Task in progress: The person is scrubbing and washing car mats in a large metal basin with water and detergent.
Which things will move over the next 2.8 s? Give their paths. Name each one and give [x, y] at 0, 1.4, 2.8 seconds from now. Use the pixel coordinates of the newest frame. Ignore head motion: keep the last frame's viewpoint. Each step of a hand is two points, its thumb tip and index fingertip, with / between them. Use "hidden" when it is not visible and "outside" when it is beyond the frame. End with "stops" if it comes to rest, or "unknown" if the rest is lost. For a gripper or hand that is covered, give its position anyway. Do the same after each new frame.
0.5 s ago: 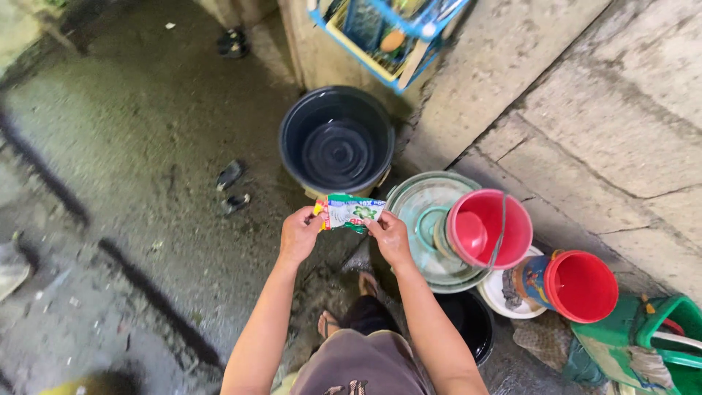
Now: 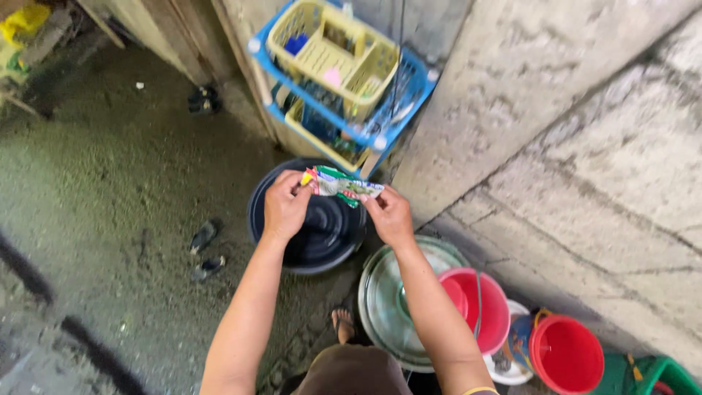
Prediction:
green and white detergent sachet: [342, 185] [413, 139] hidden
left hand: [314, 186]/[312, 179] [254, 248]/[233, 229] outside
right hand: [364, 198]/[366, 196] [276, 248]/[279, 218] outside

